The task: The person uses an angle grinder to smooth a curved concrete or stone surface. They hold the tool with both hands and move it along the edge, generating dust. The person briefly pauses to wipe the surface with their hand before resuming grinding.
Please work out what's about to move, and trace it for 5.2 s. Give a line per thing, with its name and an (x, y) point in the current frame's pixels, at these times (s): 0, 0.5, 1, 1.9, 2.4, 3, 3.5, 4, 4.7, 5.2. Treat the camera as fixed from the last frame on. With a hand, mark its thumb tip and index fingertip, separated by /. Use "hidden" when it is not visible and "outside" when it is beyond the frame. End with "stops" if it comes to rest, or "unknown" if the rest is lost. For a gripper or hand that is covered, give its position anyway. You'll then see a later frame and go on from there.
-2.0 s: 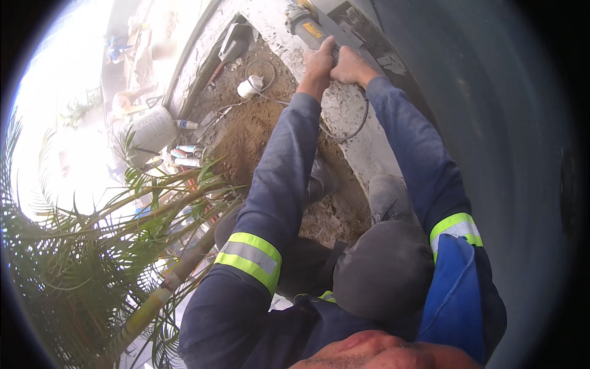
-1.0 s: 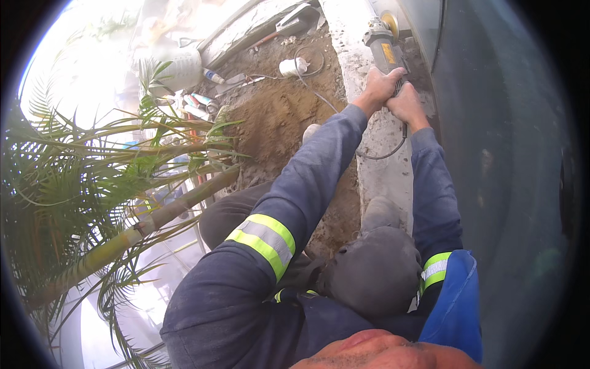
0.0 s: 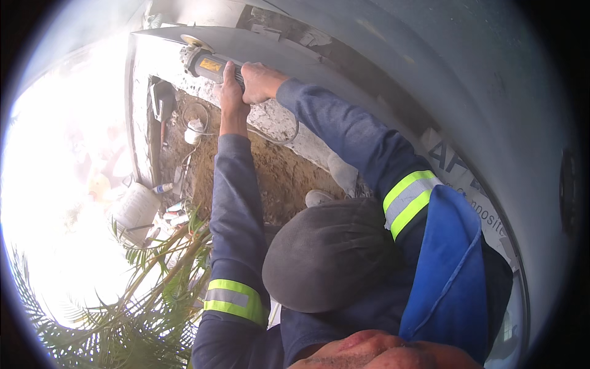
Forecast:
grey angle grinder with yellow label: (209, 65) (204, 64) (210, 66) (215, 68) (210, 65) (206, 64) (215, 68) (209, 65) (220, 70) (212, 67)
left hand: (228, 63)/(234, 68) (224, 61)/(234, 62) (230, 64)/(235, 68) (236, 67)/(242, 68) (228, 63)/(238, 65) (222, 60)/(235, 61) (234, 67)/(240, 66) (225, 63)/(236, 64) (240, 69)/(247, 68) (231, 65)/(238, 67)
right hand: (251, 98)/(253, 85) (245, 96)/(247, 84) (251, 101)/(253, 87) (258, 106)/(259, 93) (250, 100)/(253, 88) (244, 96)/(246, 88) (256, 106)/(257, 92) (247, 98)/(249, 88) (262, 109)/(265, 96) (251, 100)/(253, 89)

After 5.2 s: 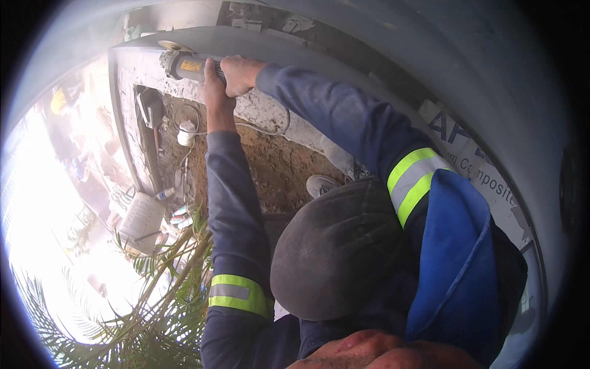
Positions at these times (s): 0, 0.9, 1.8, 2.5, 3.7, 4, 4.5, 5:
grey angle grinder with yellow label: (189, 66) (195, 67) (204, 69) (195, 66) (197, 68) (192, 67) (202, 71) (196, 68)
left hand: (208, 61)/(217, 62) (217, 62)/(226, 63) (225, 64)/(227, 64) (214, 61)/(220, 66) (218, 63)/(225, 63) (211, 61)/(220, 61) (223, 66)/(232, 63) (216, 62)/(225, 63)
right hand: (232, 92)/(234, 82) (243, 98)/(246, 87) (253, 93)/(251, 74) (240, 91)/(241, 78) (245, 96)/(246, 82) (236, 92)/(238, 83) (252, 100)/(254, 87) (242, 95)/(246, 82)

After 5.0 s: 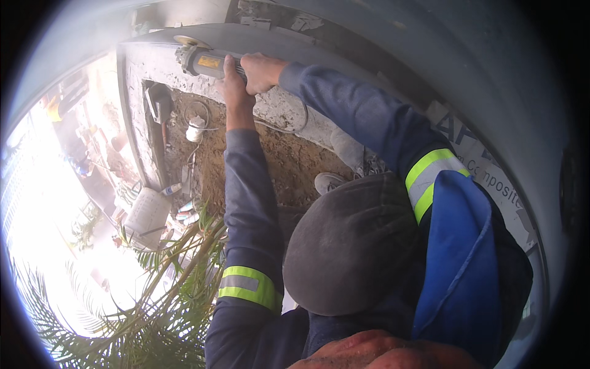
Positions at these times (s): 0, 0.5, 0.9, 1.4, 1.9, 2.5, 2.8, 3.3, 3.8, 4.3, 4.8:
grey angle grinder with yellow label: (206, 63) (209, 64) (214, 64) (204, 62) (218, 65) (208, 62) (208, 62) (220, 65) (209, 63) (212, 64) (215, 64)
left hand: (227, 57)/(235, 58) (230, 58)/(239, 56) (236, 61)/(242, 60) (223, 56)/(234, 58) (240, 60)/(248, 61) (221, 61)/(233, 54) (223, 60)/(235, 54) (233, 64)/(247, 58) (221, 61)/(236, 54) (224, 62)/(240, 55) (229, 62)/(243, 57)
right hand: (253, 90)/(256, 78) (256, 92)/(258, 79) (264, 95)/(265, 80) (250, 89)/(255, 82) (268, 97)/(271, 83) (253, 92)/(256, 81) (255, 93)/(258, 80) (270, 98)/(271, 87) (257, 92)/(260, 82) (263, 95)/(267, 84) (265, 95)/(267, 81)

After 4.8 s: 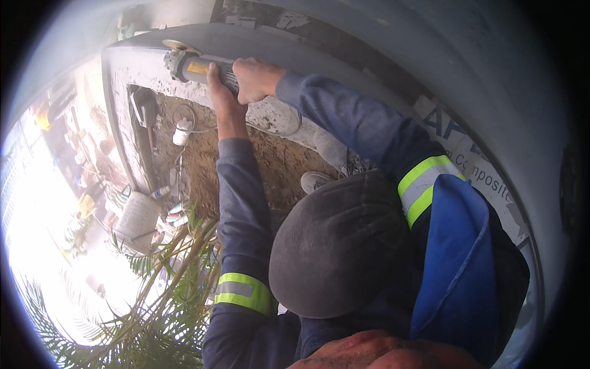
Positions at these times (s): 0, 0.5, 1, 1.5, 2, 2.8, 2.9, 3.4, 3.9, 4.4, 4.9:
grey angle grinder with yellow label: (196, 68) (192, 67) (202, 70) (193, 67) (206, 71) (195, 68) (196, 68) (211, 72) (201, 68) (198, 68) (210, 70)
left hand: (211, 66)/(225, 59) (205, 65)/(220, 58) (217, 67)/(232, 62) (206, 65)/(221, 59) (220, 69)/(234, 63) (209, 66)/(223, 59) (210, 65)/(224, 59) (225, 72)/(240, 65) (215, 65)/(229, 61) (212, 65)/(227, 58) (223, 68)/(239, 64)
right hand: (247, 98)/(249, 83) (239, 96)/(244, 83) (254, 100)/(256, 86) (239, 95)/(242, 82) (260, 102)/(261, 90) (243, 97)/(245, 87) (243, 96)/(246, 87) (265, 104)/(267, 93) (250, 100)/(254, 86) (248, 98)/(252, 85) (262, 102)/(263, 91)

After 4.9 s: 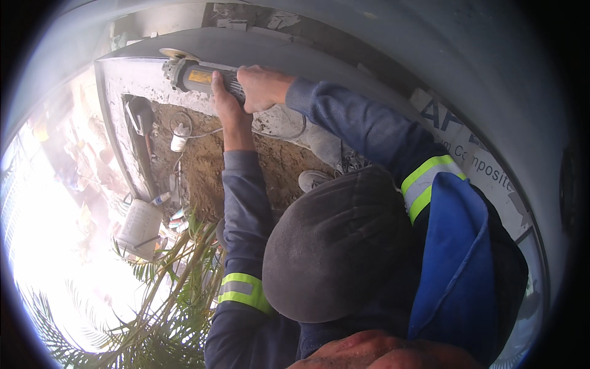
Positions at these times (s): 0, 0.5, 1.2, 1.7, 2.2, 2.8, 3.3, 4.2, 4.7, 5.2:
left hand: (212, 74)/(228, 68) (202, 72)/(216, 65) (214, 74)/(228, 68) (204, 71)/(218, 65) (219, 79)/(232, 71) (208, 72)/(223, 65) (218, 75)/(232, 69) (207, 73)/(222, 65) (225, 79)/(237, 73) (217, 74)/(230, 68)
right hand: (252, 104)/(254, 93) (238, 102)/(241, 89) (253, 104)/(254, 92) (240, 101)/(243, 89) (261, 110)/(261, 95) (244, 103)/(247, 92) (260, 107)/(262, 95) (243, 102)/(247, 92) (267, 111)/(266, 97) (254, 105)/(255, 93)

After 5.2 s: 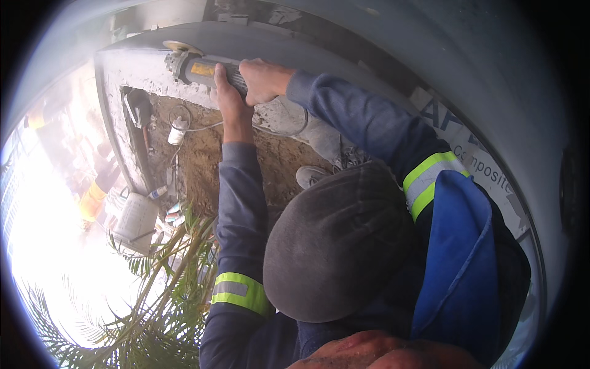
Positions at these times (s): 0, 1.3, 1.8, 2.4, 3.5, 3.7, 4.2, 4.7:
grey angle grinder with yellow label: (201, 70) (205, 72) (198, 71) (213, 73) (219, 79) (217, 75) (206, 73) (208, 72)
left hand: (216, 67)/(230, 61) (219, 68)/(233, 63) (212, 66)/(226, 59) (228, 72)/(242, 65) (235, 76)/(248, 71) (234, 73)/(246, 68) (219, 70)/(234, 64) (222, 70)/(237, 64)
right hand: (253, 98)/(255, 87) (258, 101)/(259, 81) (248, 99)/(251, 85) (270, 105)/(269, 85) (278, 110)/(277, 93) (275, 107)/(274, 89) (259, 101)/(261, 90) (263, 102)/(264, 88)

